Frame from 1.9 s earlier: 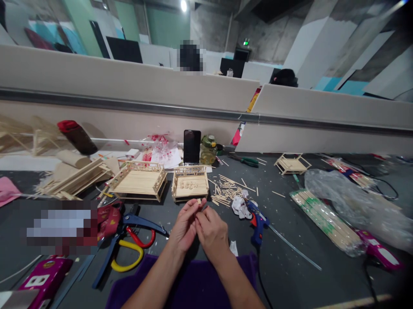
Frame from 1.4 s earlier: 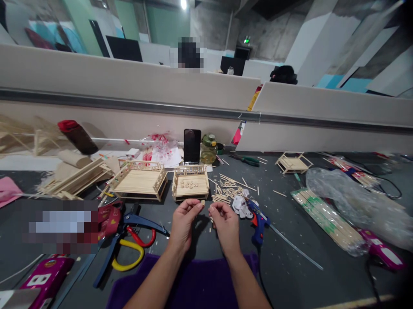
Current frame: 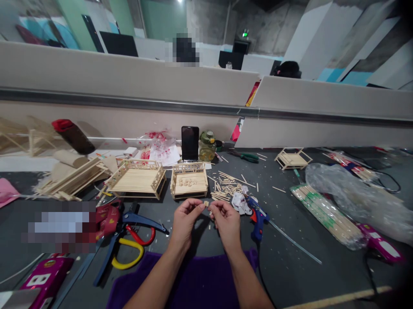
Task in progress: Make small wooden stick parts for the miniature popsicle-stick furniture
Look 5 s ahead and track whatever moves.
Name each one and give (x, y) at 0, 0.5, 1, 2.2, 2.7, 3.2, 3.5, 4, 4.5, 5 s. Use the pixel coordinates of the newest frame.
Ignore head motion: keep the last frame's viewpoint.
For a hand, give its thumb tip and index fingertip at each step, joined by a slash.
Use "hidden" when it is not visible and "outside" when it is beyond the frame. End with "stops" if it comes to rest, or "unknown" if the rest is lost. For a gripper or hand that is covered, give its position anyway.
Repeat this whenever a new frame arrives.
small glued wooden stick assembly: (206, 203) (207, 204) (205, 202) (195, 197) (197, 198) (199, 200) (201, 201) stops
tiny cut wooden stick piece: hidden hidden hidden (213, 221) (204, 211) (202, 202) hidden hidden hidden hidden
left hand: (206, 205)/(202, 204) (206, 206)/(203, 205) (204, 205)/(201, 203) (194, 200)/(191, 198) (196, 201)/(193, 199) (199, 202)/(196, 200) (200, 203)/(197, 201) stops
right hand: (211, 205)/(210, 206) (210, 206)/(208, 209) (215, 205)/(213, 208) (216, 219)/(215, 222) (208, 213)/(205, 215) (204, 205)/(204, 205) (205, 204)/(205, 205) (205, 204)/(205, 206) (205, 205)/(204, 207) (207, 205)/(207, 205)

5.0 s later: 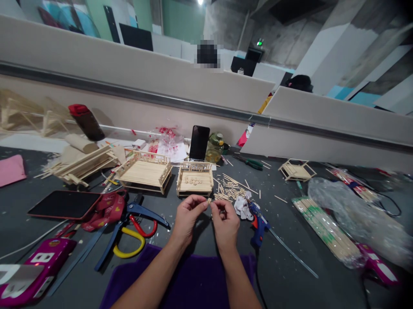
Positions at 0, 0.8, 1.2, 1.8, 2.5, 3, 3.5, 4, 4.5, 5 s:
left hand: (208, 203)/(205, 201) (211, 205)/(210, 200) (211, 205)/(209, 199) (211, 206)/(211, 202) stops
right hand: (213, 204)/(212, 205) (216, 205)/(212, 202) (216, 206)/(212, 203) (217, 206)/(212, 203) (216, 204)/(216, 201) (217, 204)/(217, 200) (217, 204)/(218, 201) stops

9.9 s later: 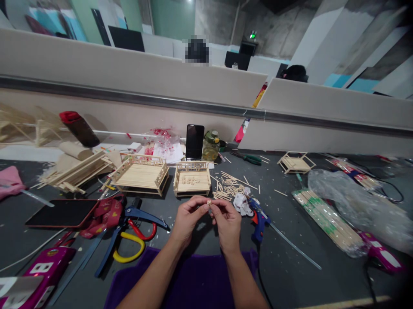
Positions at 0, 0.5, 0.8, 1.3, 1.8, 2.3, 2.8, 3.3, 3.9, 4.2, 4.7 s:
small glued wooden stick assembly: (209, 203) (209, 202) (209, 202) (209, 203) (209, 203) (209, 202) (211, 203) (210, 203) (198, 195) hidden hidden
left hand: (209, 206)/(211, 202) (208, 205)/(207, 198) (207, 205)/(208, 199) (206, 204)/(209, 199) (207, 206)/(209, 199) (208, 205)/(207, 201) (209, 207)/(210, 202) (209, 206)/(210, 203) (199, 198)/(199, 192) (196, 196)/(195, 189) (199, 197)/(198, 192)
right hand: (212, 204)/(211, 203) (213, 206)/(210, 205) (213, 204)/(211, 201) (212, 205)/(211, 201) (213, 205)/(212, 201) (212, 205)/(211, 203) (213, 204)/(212, 201) (212, 204)/(212, 202) (225, 200)/(225, 199) (222, 214)/(220, 215) (215, 218)/(215, 221)

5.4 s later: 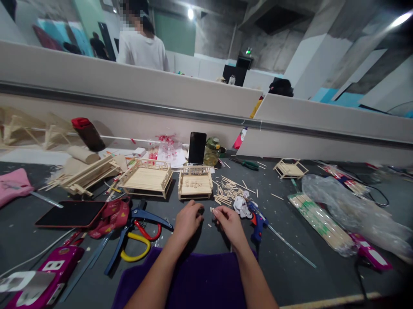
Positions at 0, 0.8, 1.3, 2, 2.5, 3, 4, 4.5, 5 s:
left hand: (201, 215)/(206, 209) (208, 207)/(205, 204) (207, 204)/(204, 199) (206, 203)/(203, 201) (208, 206)/(206, 204) (209, 204)/(206, 204) (209, 203)/(207, 204) (211, 204)/(209, 205) (213, 206)/(211, 205)
right hand: (215, 209)/(213, 214) (212, 206)/(208, 211) (217, 203)/(215, 205) (206, 201)/(203, 204) (210, 204)/(210, 210) (209, 202)/(207, 204) (209, 202)/(207, 204) (209, 203)/(207, 208) (211, 204)/(210, 208)

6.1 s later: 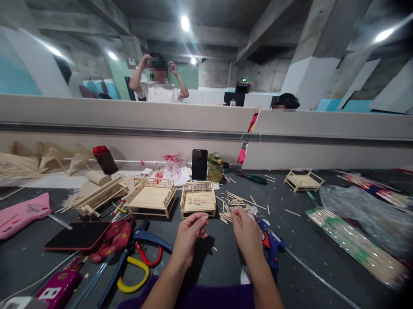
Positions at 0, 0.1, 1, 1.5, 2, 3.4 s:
right hand: (235, 216)/(232, 217) (237, 210)/(234, 218) (214, 219)/(213, 223) (212, 222)/(212, 224) (213, 220)/(212, 224) (213, 218)/(213, 224)

